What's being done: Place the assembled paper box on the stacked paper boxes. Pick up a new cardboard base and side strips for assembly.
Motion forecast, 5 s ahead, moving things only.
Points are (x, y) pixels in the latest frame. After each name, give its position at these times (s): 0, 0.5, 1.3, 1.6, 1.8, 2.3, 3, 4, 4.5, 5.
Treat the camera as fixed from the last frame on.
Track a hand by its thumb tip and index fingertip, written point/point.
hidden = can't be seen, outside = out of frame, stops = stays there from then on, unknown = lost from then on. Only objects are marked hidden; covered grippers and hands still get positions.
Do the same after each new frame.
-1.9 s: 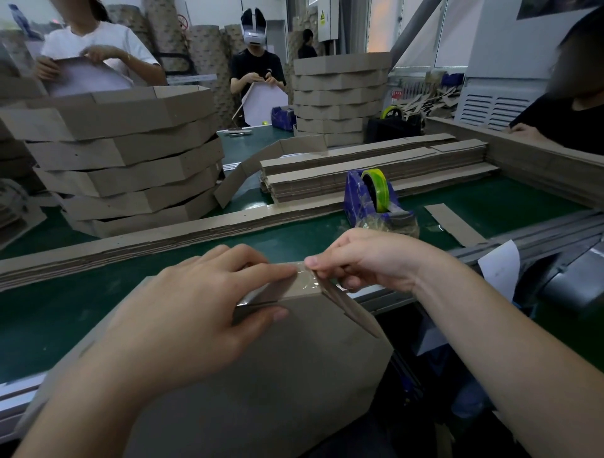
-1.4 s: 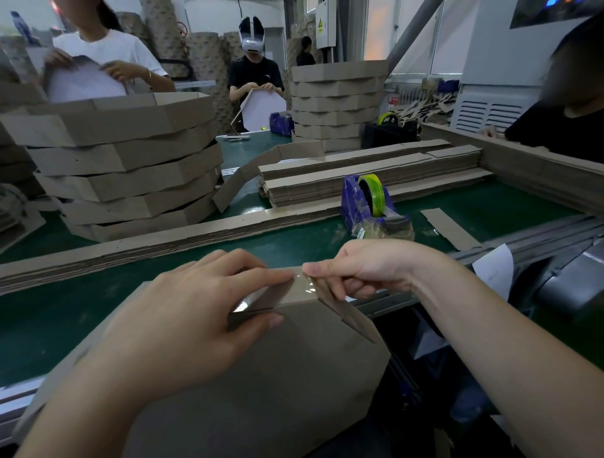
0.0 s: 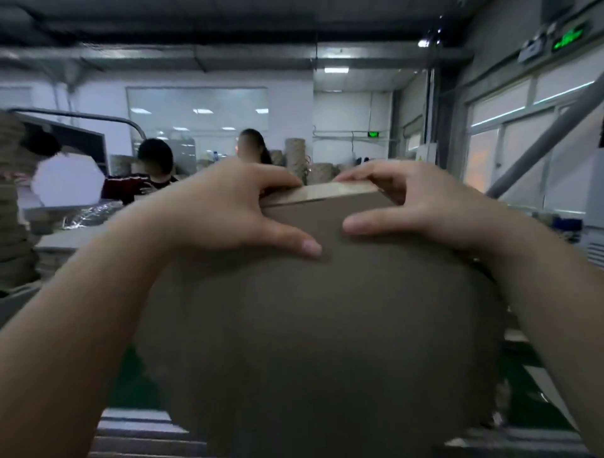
assembled octagonal cardboard box: (321, 326) (284, 147) (265, 197) (268, 204) (266, 209) (271, 216) stops
octagonal cardboard base: (90, 236) (90, 236) (90, 236) (90, 236) (90, 236) (90, 236) (109, 237) (180, 264) (286, 382) (297, 438)
left hand: (324, 253)/(319, 186) (276, 160)/(248, 98) (233, 229)/(241, 209) (239, 220)/(249, 203) (231, 226)/(247, 204) (222, 238)/(228, 212) (138, 252)/(138, 238) (195, 304)/(197, 298) (256, 330)/(250, 299) (284, 316)/(283, 324)
right hand: (344, 243)/(329, 184) (291, 150)/(283, 78) (283, 212)/(274, 201) (282, 221)/(276, 207) (275, 227)/(267, 205) (245, 236)/(241, 214) (233, 239)/(226, 215) (277, 188)/(244, 207) (363, 341)/(354, 313) (361, 342)/(365, 318)

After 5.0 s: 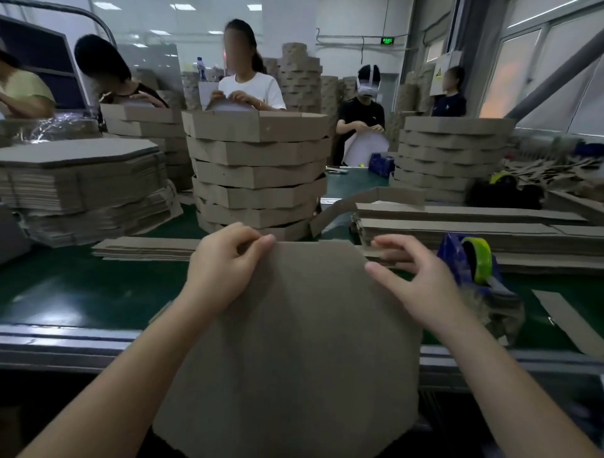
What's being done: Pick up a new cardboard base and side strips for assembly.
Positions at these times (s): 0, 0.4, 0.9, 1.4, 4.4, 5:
octagonal cardboard base: (288, 359) (306, 382) (314, 372) (308, 363) stops
long creased cardboard side strip: (377, 252) (377, 252) (341, 246) (331, 221) (310, 104) outside
left hand: (271, 236)/(271, 245) (306, 271)/(303, 279) (315, 267)/(312, 285) (273, 243)/(281, 261) (170, 51)/(185, 45) outside
right hand: (363, 267)/(371, 239) (332, 269)/(329, 283) (321, 255)/(328, 238) (328, 232)/(334, 221) (389, 181)/(395, 169) (434, 78)/(427, 67)

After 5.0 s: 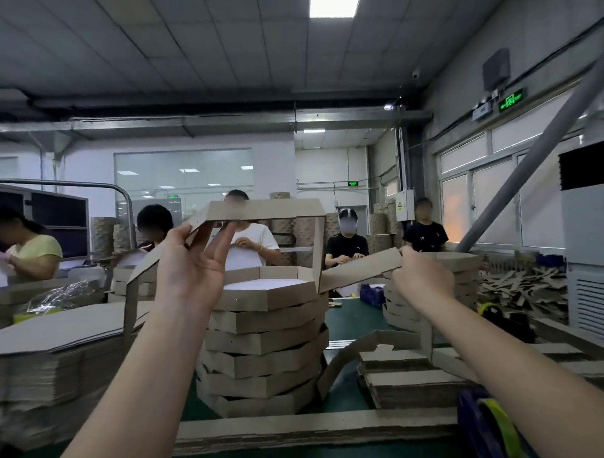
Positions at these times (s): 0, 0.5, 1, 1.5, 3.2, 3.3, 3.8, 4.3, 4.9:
long creased cardboard side strip: (319, 246) (416, 184) outside outside (385, 434) (377, 427) outside outside outside
left hand: (197, 222)/(207, 213) (245, 180)/(259, 175) (370, 258)/(374, 263) outside/(486, 433) outside outside/(347, 445) outside outside outside
right hand: (407, 267)/(399, 256) (537, 159)/(516, 152) outside outside (367, 443)/(362, 409) (380, 432)/(375, 402) outside/(391, 454) outside outside

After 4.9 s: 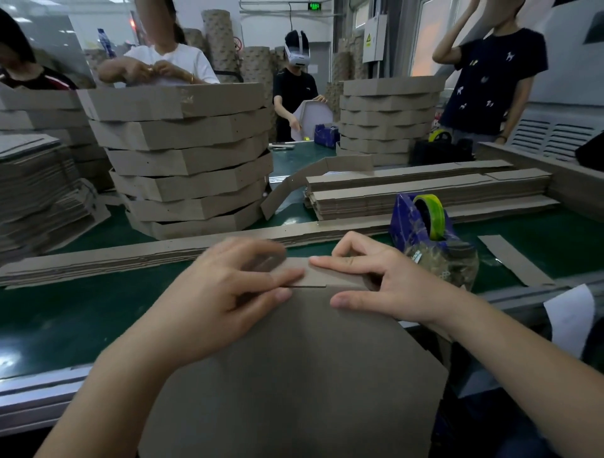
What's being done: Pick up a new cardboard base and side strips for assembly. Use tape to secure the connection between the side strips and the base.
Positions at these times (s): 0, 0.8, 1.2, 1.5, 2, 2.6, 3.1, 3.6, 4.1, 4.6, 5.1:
octagonal cardboard base: (288, 397) (315, 405) (321, 403) (326, 396) (327, 399) (303, 406) (298, 414) (303, 422) (300, 424) (305, 421) (299, 417)
long creased cardboard side strip: (311, 274) (352, 282) (358, 284) (359, 282) (360, 283) (344, 283) (344, 286) (348, 288) (345, 285) (335, 286) (353, 292)
piece of clear tape: hidden hidden (444, 239) (454, 246) (461, 269) (319, 301) (319, 311) (319, 305) (322, 297) (299, 292) hidden
left hand: (288, 289)/(308, 268) (322, 296)/(349, 285) (323, 305)/(354, 278) (333, 304)/(353, 270) (326, 307)/(348, 270) (314, 302)/(331, 282) (309, 306)/(295, 285) (333, 290)/(319, 293) (335, 301)/(326, 280) (332, 337)/(326, 284) (335, 329)/(344, 261)
right hand: (331, 300)/(308, 261) (463, 208)/(459, 215) (447, 234)/(450, 237) (466, 252)/(472, 254) (468, 274)/(476, 292) (319, 295)/(311, 316) (320, 293)/(311, 323) (315, 310)/(305, 320) (306, 331)/(300, 367) (350, 265)/(338, 283) (370, 292)/(369, 309)

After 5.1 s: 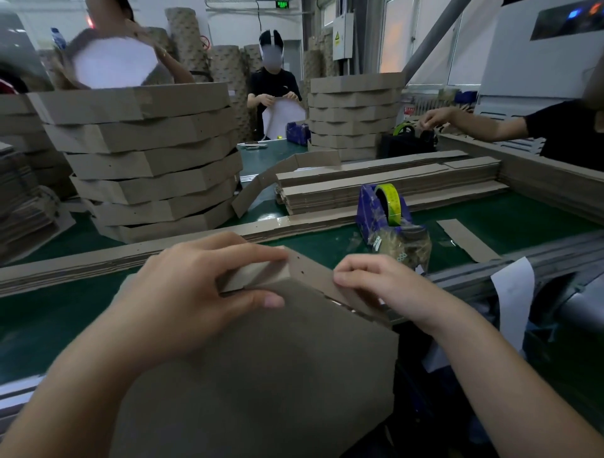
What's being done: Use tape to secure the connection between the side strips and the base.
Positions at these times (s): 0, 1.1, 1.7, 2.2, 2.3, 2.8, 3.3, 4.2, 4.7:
octagonal cardboard base: (255, 387) (246, 384) (249, 385) (251, 381) (252, 382) (266, 375) (268, 371) (268, 373) (256, 385)
long creased cardboard side strip: (307, 274) (244, 287) (282, 285) (284, 285) (287, 287) (301, 281) (306, 278) (305, 274) (300, 275)
piece of clear tape: hidden hidden hidden hidden hidden hidden (408, 222) (379, 247) (287, 300)
left hand: (282, 304)/(294, 245) (190, 328)/(205, 279) (255, 306)/(265, 282) (255, 305)/(268, 284) (256, 308)/(270, 287) (268, 307)/(281, 286) (270, 303)/(283, 281) (275, 297)/(277, 285) (264, 296)/(275, 285)
right hand: (327, 275)/(326, 290) (272, 279)/(264, 261) (295, 266)/(298, 286) (293, 260)/(307, 282) (303, 261)/(309, 284) (417, 208)/(412, 224) (406, 214)/(414, 220) (375, 236)/(375, 240) (287, 292)/(281, 317)

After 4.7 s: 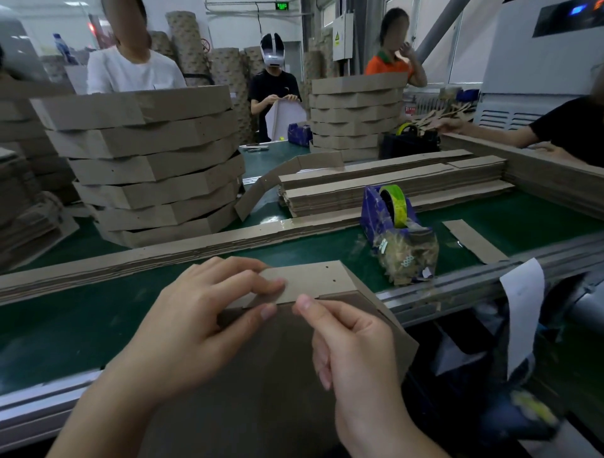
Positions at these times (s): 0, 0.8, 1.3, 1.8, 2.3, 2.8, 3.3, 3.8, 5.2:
octagonal cardboard base: (264, 397) (266, 399) (266, 404) (265, 402) (258, 403) (281, 395) (272, 400) (269, 409) (283, 394)
long creased cardboard side strip: (307, 281) (308, 280) (309, 282) (305, 286) (304, 291) (298, 292) (284, 292) (286, 303) (320, 292)
piece of clear tape: (294, 307) (290, 304) (288, 300) (268, 302) hidden hidden hidden hidden hidden
left hand: (271, 304)/(281, 292) (299, 295)/(291, 301) (300, 301)/(288, 305) (266, 374)/(281, 299) (291, 336)/(303, 279) (236, 351)/(244, 287) (218, 345)/(233, 287) (248, 336)/(265, 301) (289, 315)/(312, 294)
right hand: (294, 299)/(289, 325) (291, 308)/(280, 317) (293, 324)/(282, 349) (323, 265)/(317, 284) (328, 287)/(336, 323) (343, 283)/(326, 273) (332, 283)/(317, 271) (313, 299)/(302, 284) (412, 220)/(411, 224)

